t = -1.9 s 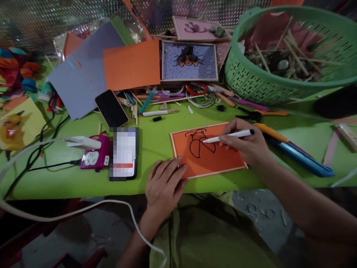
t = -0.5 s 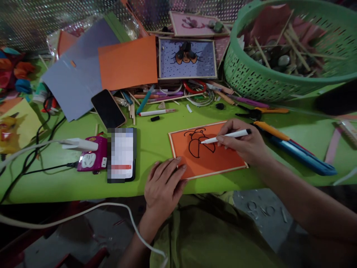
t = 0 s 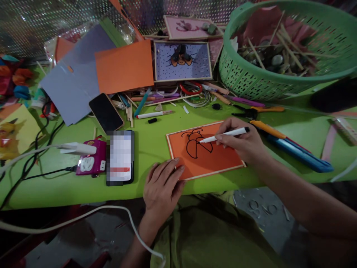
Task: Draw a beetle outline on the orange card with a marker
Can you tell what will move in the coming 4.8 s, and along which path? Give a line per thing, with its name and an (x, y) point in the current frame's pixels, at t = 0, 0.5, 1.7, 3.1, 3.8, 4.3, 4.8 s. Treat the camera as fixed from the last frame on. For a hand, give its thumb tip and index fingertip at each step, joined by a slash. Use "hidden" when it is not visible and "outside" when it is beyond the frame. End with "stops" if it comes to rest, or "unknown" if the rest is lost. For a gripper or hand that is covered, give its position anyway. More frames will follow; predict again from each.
white marker with black end: (224, 136) (223, 137) (224, 136) (222, 144) (226, 144) (231, 141) (231, 140)
right hand: (208, 136)/(218, 137) (208, 137)/(218, 140) (212, 138)/(219, 138) (208, 147)/(218, 146) (210, 146)/(221, 146) (215, 142)/(226, 144) (216, 140)/(227, 142)

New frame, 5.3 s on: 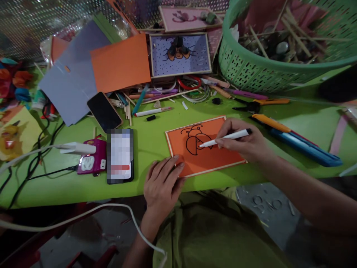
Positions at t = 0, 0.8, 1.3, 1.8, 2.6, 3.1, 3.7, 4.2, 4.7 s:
right hand: (211, 142)/(220, 141) (208, 144)/(217, 143) (212, 141)/(223, 142) (214, 137)/(226, 138) (209, 142)/(220, 142) stops

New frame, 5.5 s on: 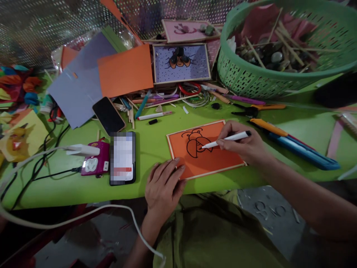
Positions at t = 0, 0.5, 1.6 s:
white marker with black end: (226, 140) (249, 125) (240, 144)
left hand: (181, 177)/(184, 168) (182, 177)/(185, 169) (171, 138)/(170, 134)
right hand: (210, 143)/(221, 143) (242, 122)/(239, 121) (230, 151)/(225, 141)

